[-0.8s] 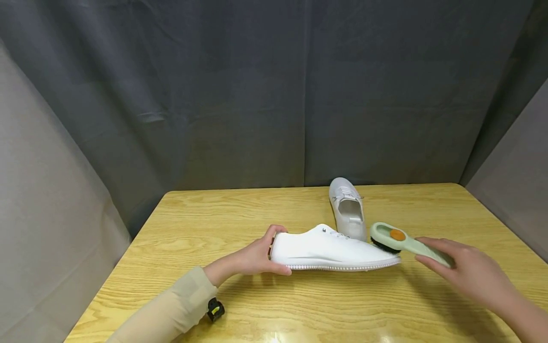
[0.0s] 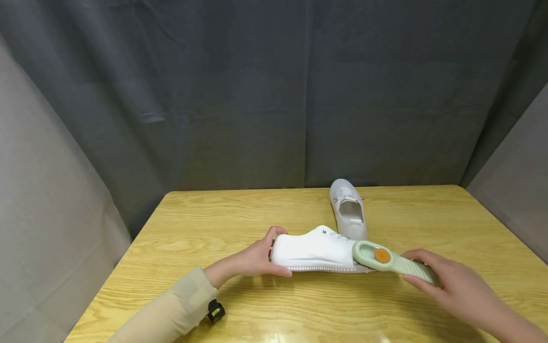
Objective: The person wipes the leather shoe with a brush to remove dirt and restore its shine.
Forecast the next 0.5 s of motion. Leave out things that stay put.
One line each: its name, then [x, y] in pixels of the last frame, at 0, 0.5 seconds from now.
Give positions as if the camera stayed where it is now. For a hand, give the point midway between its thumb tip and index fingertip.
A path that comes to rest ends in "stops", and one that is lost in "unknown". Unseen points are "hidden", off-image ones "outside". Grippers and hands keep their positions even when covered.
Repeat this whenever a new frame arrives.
pale green shoe brush: [394, 262] [436, 259]
right hand: [405, 265] [447, 262]

